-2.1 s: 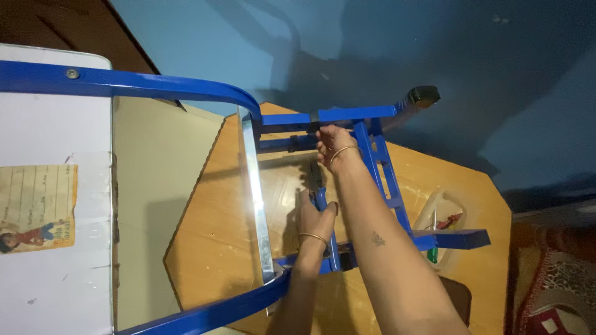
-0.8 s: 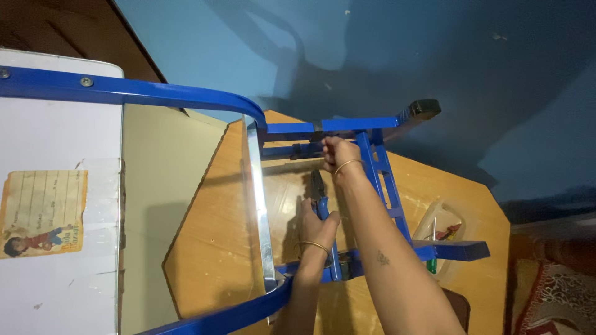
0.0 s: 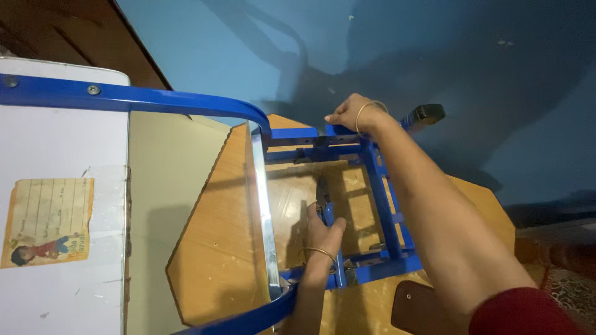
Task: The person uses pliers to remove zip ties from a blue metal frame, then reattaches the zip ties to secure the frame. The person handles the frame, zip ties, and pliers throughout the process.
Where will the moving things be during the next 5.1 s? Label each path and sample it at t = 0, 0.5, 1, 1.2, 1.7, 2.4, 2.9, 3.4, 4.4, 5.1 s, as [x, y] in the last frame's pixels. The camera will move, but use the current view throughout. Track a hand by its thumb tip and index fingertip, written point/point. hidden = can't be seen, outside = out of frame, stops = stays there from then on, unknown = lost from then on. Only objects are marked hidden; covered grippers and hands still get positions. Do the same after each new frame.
blue-handled pliers: [327, 212] [329, 214] [329, 219] [330, 218] [307, 224] [307, 222] [310, 223] [311, 221] [310, 222] [318, 220]
metal bolt: hidden hidden [326, 128] [324, 123] [326, 129] [331, 131] [328, 130] [327, 128] [347, 124] [429, 176]
small metal nut: hidden hidden hidden hidden hidden hidden hidden hidden [343, 132] [424, 180]
left hand: [341, 219]/[316, 201] [342, 224]/[323, 206] [345, 225]/[320, 206] [343, 224]/[325, 203] [320, 233]/[303, 212] [319, 233]/[306, 216] [321, 234]/[308, 215] [323, 236]/[310, 217] [321, 236]/[311, 219] [330, 231]/[319, 212]
right hand: [327, 119]/[333, 119] [330, 125]/[334, 121] [326, 129]/[336, 126] [325, 125]/[334, 123] [327, 131]/[336, 133] [336, 133]/[332, 137] [330, 133]/[329, 135] [325, 131]/[328, 134] [375, 107]/[340, 96] [433, 171]/[433, 155]

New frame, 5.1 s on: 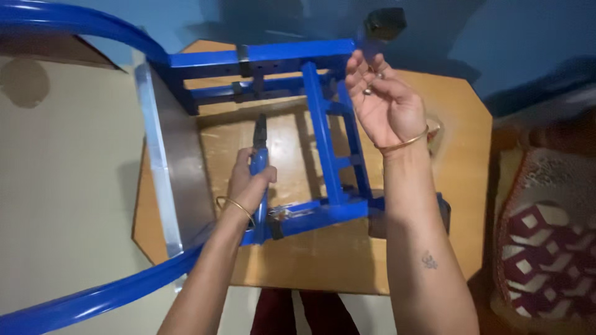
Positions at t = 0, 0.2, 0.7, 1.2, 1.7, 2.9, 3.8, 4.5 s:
blue-handled pliers: [260, 161] [276, 155] [335, 162] [453, 150] [500, 182] [406, 222] [399, 170] [399, 167]
metal bolt: [372, 85] [390, 83] [429, 103] [513, 158] [538, 187] hidden hidden hidden
small metal nut: [367, 91] [387, 104] [436, 134] [482, 162] hidden hidden hidden hidden
left hand: [274, 172]/[262, 151] [284, 167]/[269, 150] [347, 147]/[347, 125] [482, 156]/[470, 147] [521, 194]/[497, 175] [415, 230]/[404, 216] [407, 177]/[401, 165] [407, 173]/[399, 164]
right hand: [377, 77]/[375, 55] [392, 79]/[398, 60] [440, 96]/[425, 67] [511, 149]/[512, 119] [541, 179]/[536, 156] [427, 229]/[432, 211] [417, 177]/[423, 162] [423, 168]/[426, 164]

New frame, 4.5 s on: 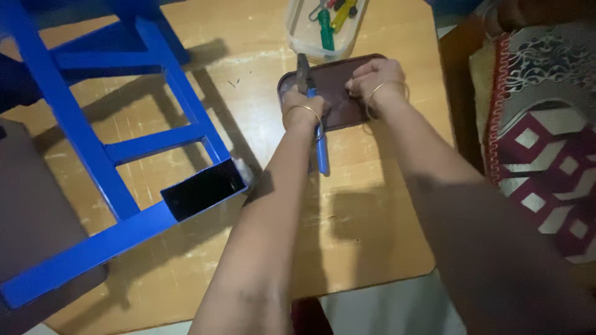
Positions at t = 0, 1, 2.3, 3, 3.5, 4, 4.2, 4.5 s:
blue-handled pliers: [311, 98] [314, 110] outside outside [84, 142] [72, 134] [76, 134] [80, 137]
left hand: [325, 103]/[311, 93] [325, 113]/[304, 101] outside [1, 126]/[16, 122] [91, 134]/[82, 129] [72, 130]/[65, 128] [79, 128]/[68, 130] [82, 130]/[60, 130]
right hand: [350, 87]/[355, 78] [360, 98]/[357, 91] outside outside [72, 165]/[70, 174] [64, 153]/[64, 165] [64, 154]/[69, 164] [79, 149]/[80, 162]

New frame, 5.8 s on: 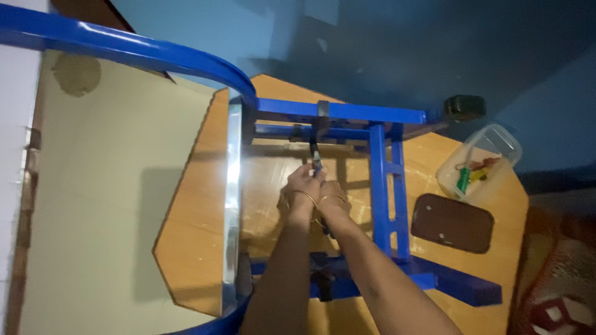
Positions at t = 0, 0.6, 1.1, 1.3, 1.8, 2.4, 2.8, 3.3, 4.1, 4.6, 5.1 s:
left hand: [322, 172]/[314, 167] [320, 164]/[321, 168] [334, 173]/[311, 166] [331, 171]/[311, 170] [331, 179]/[315, 182] [329, 177]/[317, 184] [327, 173]/[321, 182] [321, 163]/[322, 179] [335, 167]/[318, 174] [339, 176]/[312, 179] [330, 176]/[306, 175]
right hand: [308, 184]/[318, 193] [305, 201]/[326, 210] [308, 219]/[338, 195] [306, 219]/[334, 203] [311, 203]/[318, 199] [314, 201]/[307, 210] [309, 197]/[305, 207] [310, 207]/[342, 175] [319, 204]/[315, 199] [321, 206]/[310, 206] [319, 202]/[311, 206]

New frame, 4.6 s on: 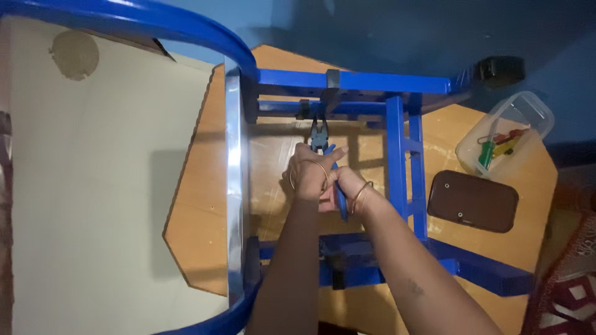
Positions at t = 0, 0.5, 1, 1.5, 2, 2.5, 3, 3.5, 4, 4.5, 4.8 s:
left hand: [345, 153]/[316, 157] [335, 153]/[310, 153] [333, 153]/[316, 151] [341, 149]/[317, 153] [338, 152]/[317, 153] [341, 152]/[323, 155] [343, 145]/[331, 160] [324, 137]/[329, 150] [318, 136]/[325, 144] [341, 156]/[316, 148] [335, 154]/[320, 146]
right hand: [326, 185]/[315, 185] [324, 181]/[315, 186] [322, 176]/[311, 184] [318, 182]/[309, 188] [323, 180]/[310, 188] [319, 186]/[312, 188] [323, 178]/[332, 189] [306, 179]/[336, 174] [307, 193]/[331, 176] [322, 190]/[343, 168] [315, 186]/[314, 190]

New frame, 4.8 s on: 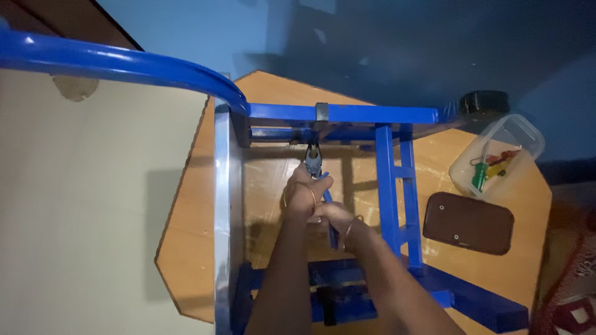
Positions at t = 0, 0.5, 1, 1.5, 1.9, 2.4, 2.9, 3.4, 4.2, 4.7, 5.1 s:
blue-handled pliers: [320, 181] [319, 185] [320, 179] [321, 185] [319, 182] [316, 172] [320, 171] [317, 177] [321, 174] [330, 197] [334, 232]
left hand: [328, 181]/[315, 172] [328, 183]/[315, 174] [322, 160]/[326, 177] [322, 158]/[326, 176] [320, 152]/[325, 172] [320, 139]/[322, 159] [338, 152]/[317, 165] [324, 160]/[322, 167] [334, 168]/[320, 171] [351, 175]/[343, 180] [361, 216]/[357, 218]
right hand: [310, 213]/[309, 216] [307, 210]/[301, 215] [308, 209]/[336, 202] [311, 207]/[309, 206] [312, 202]/[297, 198] [307, 188]/[299, 186] [309, 188]/[304, 194] [305, 199]/[309, 192] [302, 216]/[346, 170] [351, 218]/[343, 200] [447, 206]/[431, 204]

